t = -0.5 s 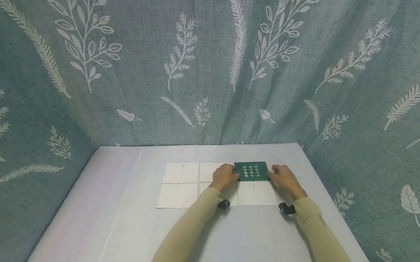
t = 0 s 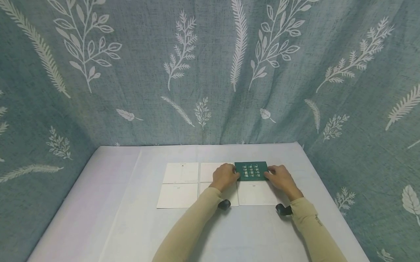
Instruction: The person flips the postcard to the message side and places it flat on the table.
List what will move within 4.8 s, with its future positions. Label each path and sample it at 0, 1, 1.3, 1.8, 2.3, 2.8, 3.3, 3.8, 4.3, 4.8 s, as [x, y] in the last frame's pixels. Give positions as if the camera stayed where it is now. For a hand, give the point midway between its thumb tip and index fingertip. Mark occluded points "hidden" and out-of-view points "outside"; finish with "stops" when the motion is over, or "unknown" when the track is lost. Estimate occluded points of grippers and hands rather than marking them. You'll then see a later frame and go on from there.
green and white postcard: [251, 171] [252, 165] [249, 165] [241, 171] [239, 174] [240, 176] [239, 179] [238, 181] [239, 183] [242, 183]
left hand: [231, 172] [229, 163] [225, 165] [217, 168] [215, 170] [215, 175] [214, 177] [214, 180] stops
right hand: [262, 170] [263, 165] [261, 164] [255, 170] [253, 173] [253, 176] [252, 180] [251, 183] [253, 182] [255, 180]

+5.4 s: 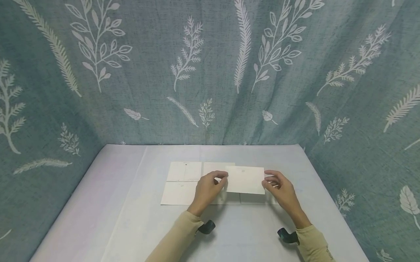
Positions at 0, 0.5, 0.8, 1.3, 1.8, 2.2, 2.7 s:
green and white postcard: [245, 180] [247, 177] [251, 175] [254, 172] stops
left hand: [221, 176] [222, 170] [227, 168] [231, 166] [233, 164] [233, 165] [233, 171]
right hand: [257, 176] [260, 175] [264, 172] [266, 169] [268, 164] [266, 165] [265, 168]

